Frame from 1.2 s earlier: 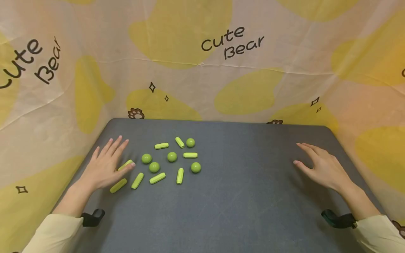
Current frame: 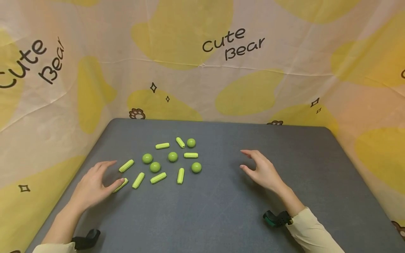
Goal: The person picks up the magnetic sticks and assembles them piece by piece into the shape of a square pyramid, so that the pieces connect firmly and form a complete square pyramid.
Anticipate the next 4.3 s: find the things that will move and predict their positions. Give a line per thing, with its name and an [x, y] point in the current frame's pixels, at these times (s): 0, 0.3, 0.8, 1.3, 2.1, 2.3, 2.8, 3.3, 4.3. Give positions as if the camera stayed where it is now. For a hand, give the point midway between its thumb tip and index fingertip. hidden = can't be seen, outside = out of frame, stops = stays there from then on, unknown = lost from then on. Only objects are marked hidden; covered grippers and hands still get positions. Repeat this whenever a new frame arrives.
light green magnetic stick: [121, 185] [121, 185] [121, 185] [120, 184] [132, 179] [140, 180] [155, 183] [165, 182] [185, 175]
green magnetic ball: [197, 167] [197, 167] [197, 167] [197, 167] [197, 167] [197, 167] [196, 167] [196, 167] [209, 166]
left hand: [118, 171] [116, 179] [120, 184] [119, 186] [132, 182] [139, 183] [154, 185] [163, 185] [185, 177]
right hand: [239, 160] [231, 161] [219, 161] [208, 162] [198, 162] [197, 162] [192, 165] [191, 167] [205, 166]

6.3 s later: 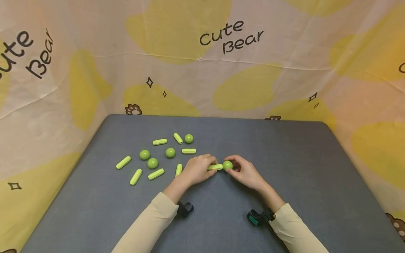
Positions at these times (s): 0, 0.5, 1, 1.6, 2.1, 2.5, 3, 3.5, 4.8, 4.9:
green magnetic ball: [170, 153] [170, 153] [170, 153] [170, 153] [170, 153] [171, 152] [171, 152] [175, 151] [198, 165] [199, 166]
left hand: [214, 169] [216, 169] [216, 170] [202, 161] [176, 148] [173, 150] [171, 152] [176, 150] [199, 165] [200, 166]

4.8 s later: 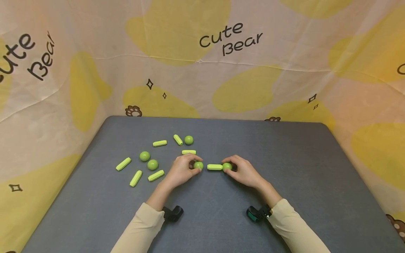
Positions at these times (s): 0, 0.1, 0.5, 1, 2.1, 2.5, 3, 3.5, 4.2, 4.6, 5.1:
light green magnetic stick: [215, 167] [215, 167] [214, 168] [215, 167] [220, 172] [222, 173] [226, 176] stops
green magnetic ball: [227, 167] [227, 167] [226, 167] [227, 168] [227, 183] [229, 185] [230, 189] stops
green magnetic ball: [198, 166] [199, 167] [202, 168] [202, 166] [213, 162] [217, 163] [222, 164] stops
left hand: [199, 166] [200, 167] [203, 168] [202, 166] [211, 160] [214, 161] [218, 162] [219, 162] [198, 158] [185, 162] [180, 169]
right hand: [221, 167] [220, 167] [220, 167] [221, 168] [225, 183] [225, 173] [222, 166] stops

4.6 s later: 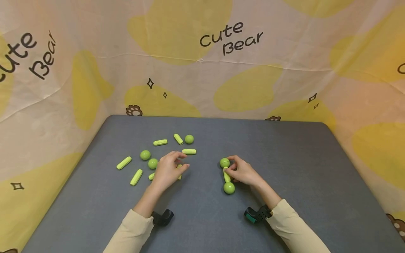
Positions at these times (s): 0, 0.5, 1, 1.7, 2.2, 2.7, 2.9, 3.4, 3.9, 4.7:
light green magnetic stick: [179, 176] [179, 171] [180, 170] [188, 167] [202, 165] [211, 165] [213, 164] stops
left hand: [186, 161] [181, 168] [180, 170] [187, 166] [202, 164] [211, 165] [213, 164] stops

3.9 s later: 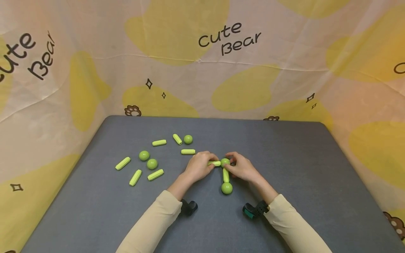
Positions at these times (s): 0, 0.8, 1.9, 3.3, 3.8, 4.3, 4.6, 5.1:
green magnetic ball: [152, 164] [152, 164] hidden [156, 162] [171, 159] [188, 161] [194, 163] [201, 165]
left hand: [214, 163] [214, 163] [166, 156] [157, 161] [171, 158] [189, 160] [195, 162] [201, 164]

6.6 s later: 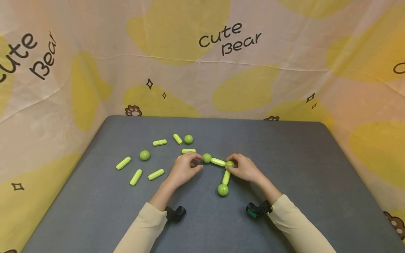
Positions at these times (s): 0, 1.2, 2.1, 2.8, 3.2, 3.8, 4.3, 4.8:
light green magnetic stick: [226, 178] [217, 182] stops
green magnetic ball: [223, 190] [204, 186] [202, 183] stops
green magnetic ball: [230, 166] [229, 180] stops
light green magnetic stick: [218, 162] [225, 167] stops
green magnetic ball: [207, 158] [221, 157] [224, 157] stops
left hand: [201, 164] [206, 186] [203, 182] [199, 169] [192, 152] [188, 150] [187, 152] [192, 153]
right hand: [224, 165] [226, 177] [224, 171] stops

